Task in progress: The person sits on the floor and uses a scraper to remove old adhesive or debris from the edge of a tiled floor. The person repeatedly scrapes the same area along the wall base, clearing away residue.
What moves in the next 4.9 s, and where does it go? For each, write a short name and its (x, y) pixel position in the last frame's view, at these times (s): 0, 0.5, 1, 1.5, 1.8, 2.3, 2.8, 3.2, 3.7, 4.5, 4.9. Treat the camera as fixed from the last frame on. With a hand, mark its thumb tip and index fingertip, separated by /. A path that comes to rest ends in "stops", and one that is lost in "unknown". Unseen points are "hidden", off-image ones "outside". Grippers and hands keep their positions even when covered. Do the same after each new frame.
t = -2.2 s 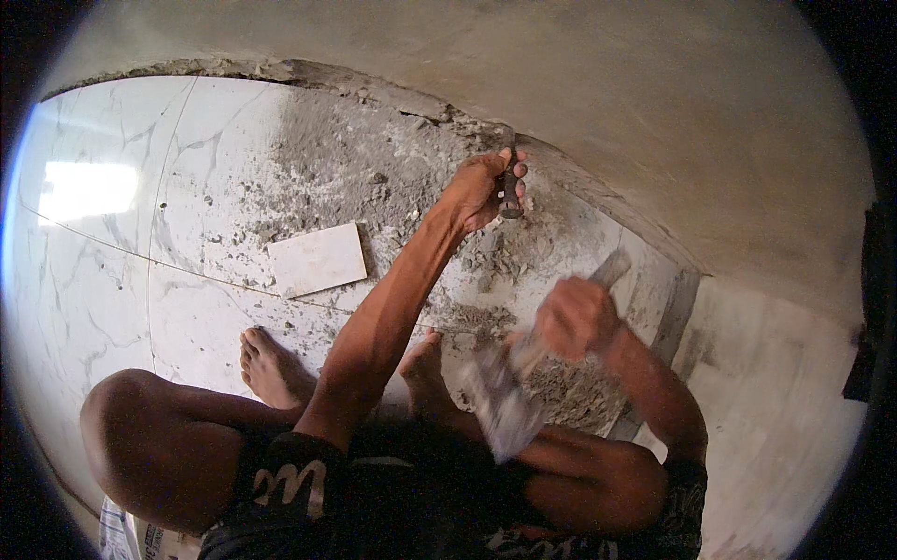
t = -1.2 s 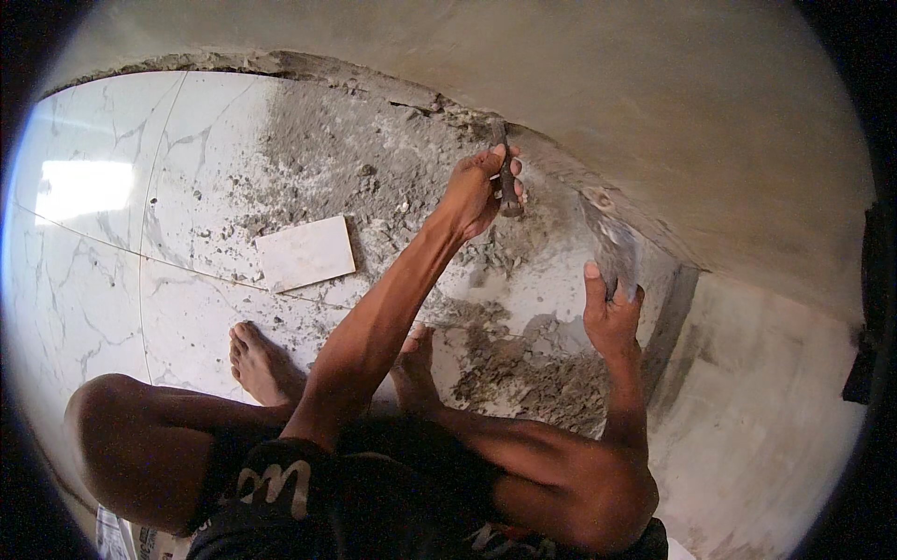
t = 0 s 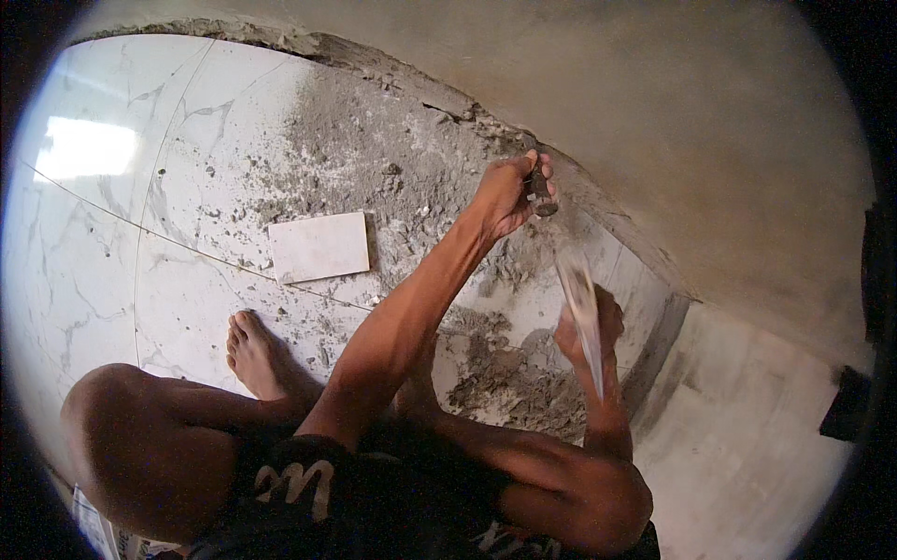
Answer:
dark steel chisel: (538, 181) (537, 184) (541, 183) (545, 185) (547, 180) (546, 186) (511, 182) (511, 182) (510, 172) (519, 184) (521, 180)
wooden-handled hatchet: (582, 311) (603, 345) (570, 244) (614, 344) (618, 293) (590, 282) (556, 264) (520, 345) (541, 251) (550, 361) (557, 349)
left hand: (532, 155)/(547, 161) (531, 156)/(543, 163) (534, 153)/(544, 160) (537, 153)/(547, 159) (536, 150)/(549, 156) (537, 154)/(548, 163) (513, 155)/(525, 164) (510, 152)/(522, 162) (511, 148)/(523, 157) (519, 152)/(527, 164) (519, 145)/(525, 158)
right hand: (561, 300)/(574, 288) (560, 297)/(570, 287) (560, 263)/(560, 267) (560, 293)/(565, 290) (563, 280)/(570, 271) (558, 276)/(562, 266) (550, 271)/(557, 268) (538, 291)/(555, 279) (551, 266)/(566, 256) (554, 297)/(564, 287) (544, 311)/(565, 298)

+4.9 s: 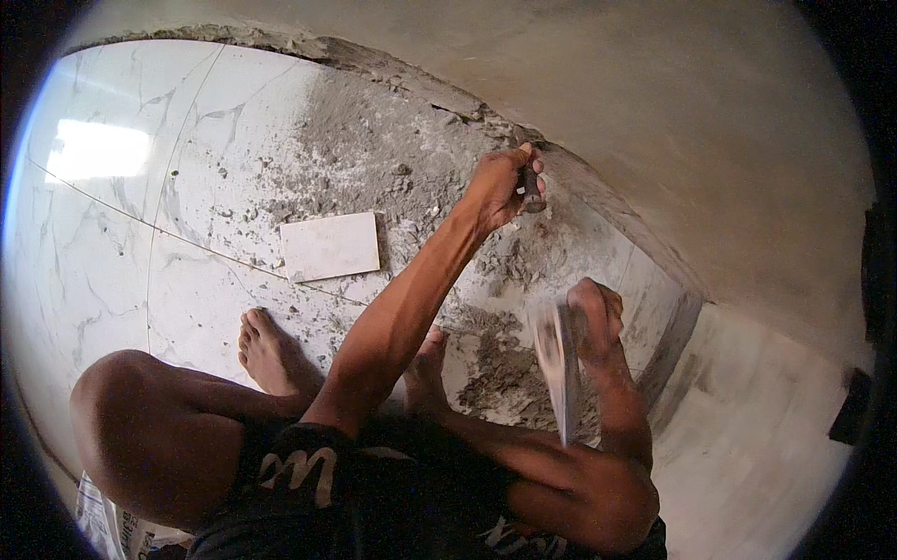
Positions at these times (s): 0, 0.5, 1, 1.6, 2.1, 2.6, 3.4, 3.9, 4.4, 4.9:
dark steel chisel: (530, 179) (513, 176) (535, 177) (525, 168) (498, 192) (485, 174) (489, 170) stops
wooden-handled hatchet: (565, 347) (543, 241) (568, 316) (552, 237) (559, 254) (529, 255) (502, 261) (495, 267) (466, 352) (502, 255)
left hand: (527, 144)/(533, 157) (514, 144)/(520, 156) (529, 142)/(538, 153) (518, 138)/(527, 146) (498, 158)/(507, 165) (492, 151)/(495, 151) (495, 144)/(507, 149) (502, 139)/(517, 149) stops
right hand: (552, 310)/(573, 296) (543, 263)/(561, 246) (548, 293)/(573, 275) (551, 256)/(563, 249) (548, 268)/(563, 261) (524, 268)/(548, 253) (517, 279)/(540, 261) (538, 268)/(546, 267) (513, 299)/(528, 300) (535, 267)/(557, 251)

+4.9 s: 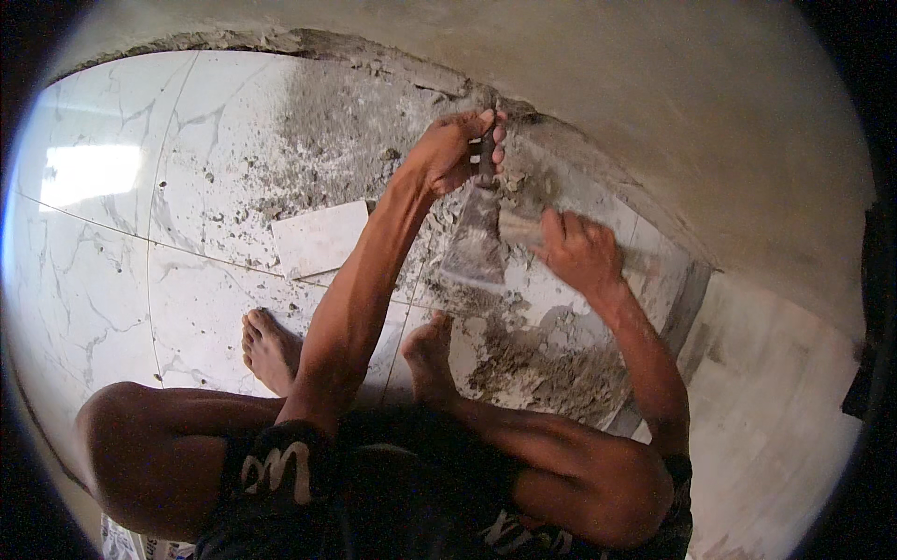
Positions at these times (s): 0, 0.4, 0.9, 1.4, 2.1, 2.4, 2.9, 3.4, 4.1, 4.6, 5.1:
dark steel chisel: (488, 144) (467, 142) (485, 139) (482, 151) (496, 154) (492, 154) (499, 147) (492, 152) (488, 145) (501, 147) (503, 147)
wooden-handled hatchet: (502, 232) (501, 238) (480, 321) (495, 271) (489, 260) (464, 364) (515, 234) (477, 318) (468, 332) (523, 220) (501, 323)
left hand: (488, 109)/(505, 120) (470, 119)/(483, 130) (481, 109)/(495, 120) (485, 128)/(496, 136) (501, 124)/(515, 133) (497, 124)/(510, 133) (501, 120)/(517, 130) (497, 117)/(513, 128) (491, 117)/(505, 128) (501, 113)/(513, 124) (506, 118)/(516, 131)
right hand: (537, 242)/(559, 225) (521, 265)/(544, 236) (520, 280)/(531, 263) (518, 280)/(541, 245) (519, 281)/(539, 249) (510, 319)/(517, 312) (557, 242)/(568, 241) (522, 283)/(537, 284) (505, 297)/(525, 289) (558, 224)/(573, 229) (541, 260)/(556, 251)

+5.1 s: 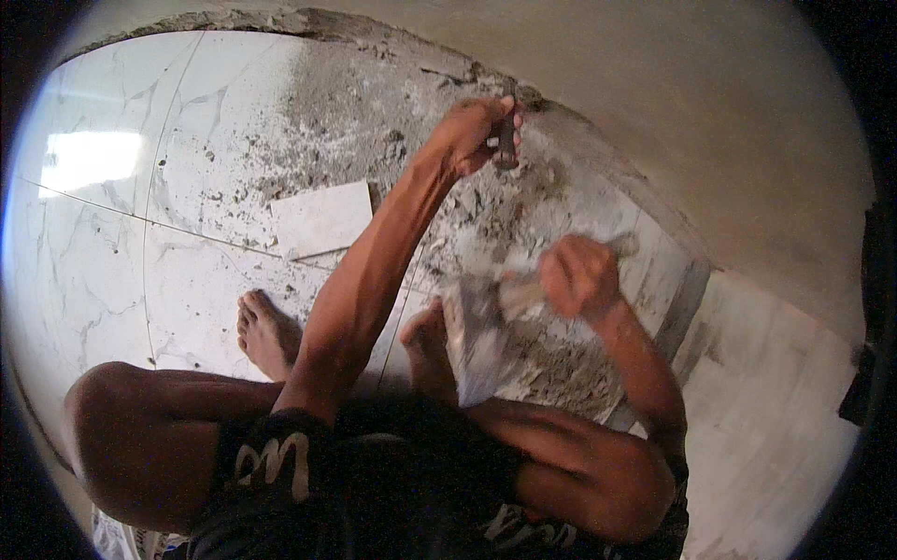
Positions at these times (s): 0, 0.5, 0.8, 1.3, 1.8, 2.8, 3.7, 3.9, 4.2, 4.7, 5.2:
dark steel chisel: (506, 132) (506, 140) (505, 142) (501, 141) (503, 139) (527, 138) (514, 136) stops
wooden-handled hatchet: (500, 308) (520, 232) (514, 238) (460, 311) (505, 241) (520, 283) (488, 330) (523, 216) (530, 206) (488, 328) (523, 221)
left hand: (509, 103)/(519, 116) (511, 123)/(524, 132) (513, 117)/(525, 128) (508, 111)/(525, 121) (510, 109)/(524, 121) (531, 107)/(544, 120) (516, 105)/(528, 116) (519, 104)/(530, 115) (510, 104)/(522, 116) (513, 103)/(525, 115) (514, 108)/(525, 122)
right hand: (542, 245)/(558, 235) (535, 249)/(563, 230) (529, 259)/(555, 233) (510, 291)/(531, 271) (547, 238)/(561, 238) (556, 264)/(571, 265) (531, 273)/(549, 271) (557, 231)/(573, 230) (549, 234)/(569, 225) (520, 279)/(537, 272) (545, 242)/(567, 212)

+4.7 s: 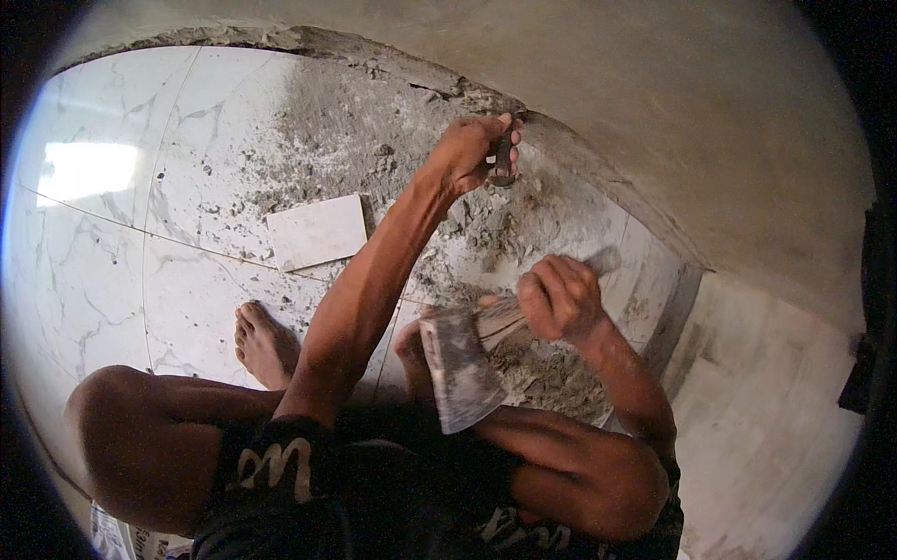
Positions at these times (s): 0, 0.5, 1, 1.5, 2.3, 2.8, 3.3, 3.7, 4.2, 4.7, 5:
dark steel chisel: (503, 148) (505, 149) (504, 141) (505, 168) (523, 159) (517, 157) (523, 157) (518, 154) (515, 159) (486, 151) (479, 142)
wooden-handled hatchet: (482, 337) (515, 234) (521, 239) (508, 237) (523, 245) (500, 258) (518, 241) (522, 260) (540, 246) (546, 235) (516, 230)
left hand: (504, 120)/(516, 131) (506, 125)/(517, 138) (510, 145)/(510, 157) (518, 140)/(513, 158) (526, 143)/(535, 153) (517, 137)/(536, 146) (522, 132)/(543, 140) (518, 132)/(536, 141) (516, 150)/(524, 157) (485, 132)/(506, 135) (472, 123)/(501, 126)
right hand: (513, 290)/(529, 283) (537, 254)/(558, 224) (537, 265)/(559, 242) (528, 260)/(552, 240) (533, 270)/(555, 250) (527, 279)/(544, 256) (545, 268)/(562, 248) (544, 269)/(562, 248) (545, 265)/(571, 245) (545, 251)/(569, 240) (529, 252)/(556, 238)

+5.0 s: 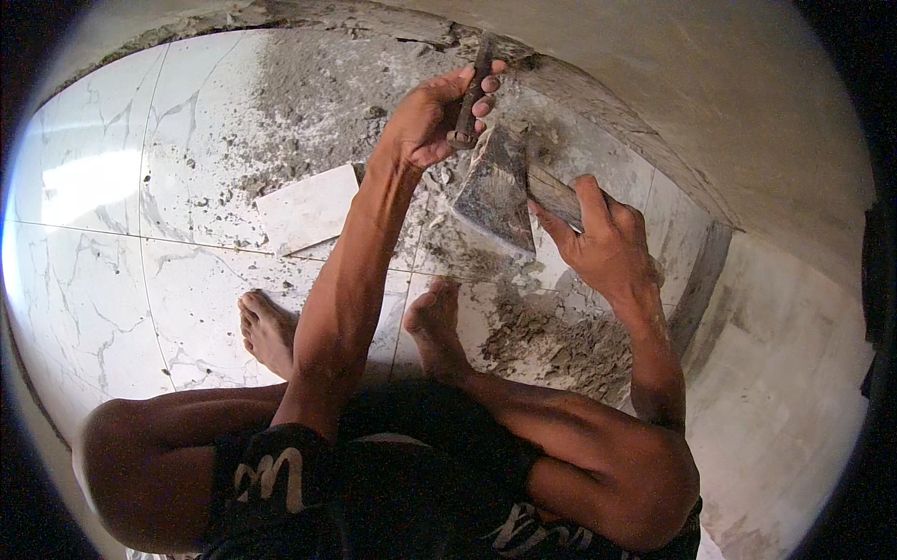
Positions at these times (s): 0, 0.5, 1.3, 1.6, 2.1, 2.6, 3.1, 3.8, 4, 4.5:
dark steel chisel: (476, 90) (475, 90) (473, 94) (475, 90) (475, 89) (483, 86) (470, 85) (447, 85) (448, 82) (449, 65)
wooden-handled hatchet: (528, 188) (503, 184) (480, 283) (475, 313) (484, 211) (490, 261) (489, 204) (467, 201) (460, 258) (466, 150)
left hand: (466, 69)/(501, 70) (472, 67)/(502, 67) (467, 66)/(497, 67) (466, 61)/(497, 62) (471, 61)/(499, 62) (473, 61)/(500, 61) (464, 64)/(490, 64) (439, 59)/(470, 57) (439, 56)/(470, 56) (446, 60)/(466, 60)
right hand: (546, 212)/(576, 195) (535, 211)/(562, 187) (529, 242)/(541, 233) (533, 229)/(549, 230) (536, 214)/(544, 208) (534, 231)/(543, 226) (526, 219)/(546, 193) (509, 228)/(528, 195) (502, 232)/(520, 203) (508, 181)/(526, 157)

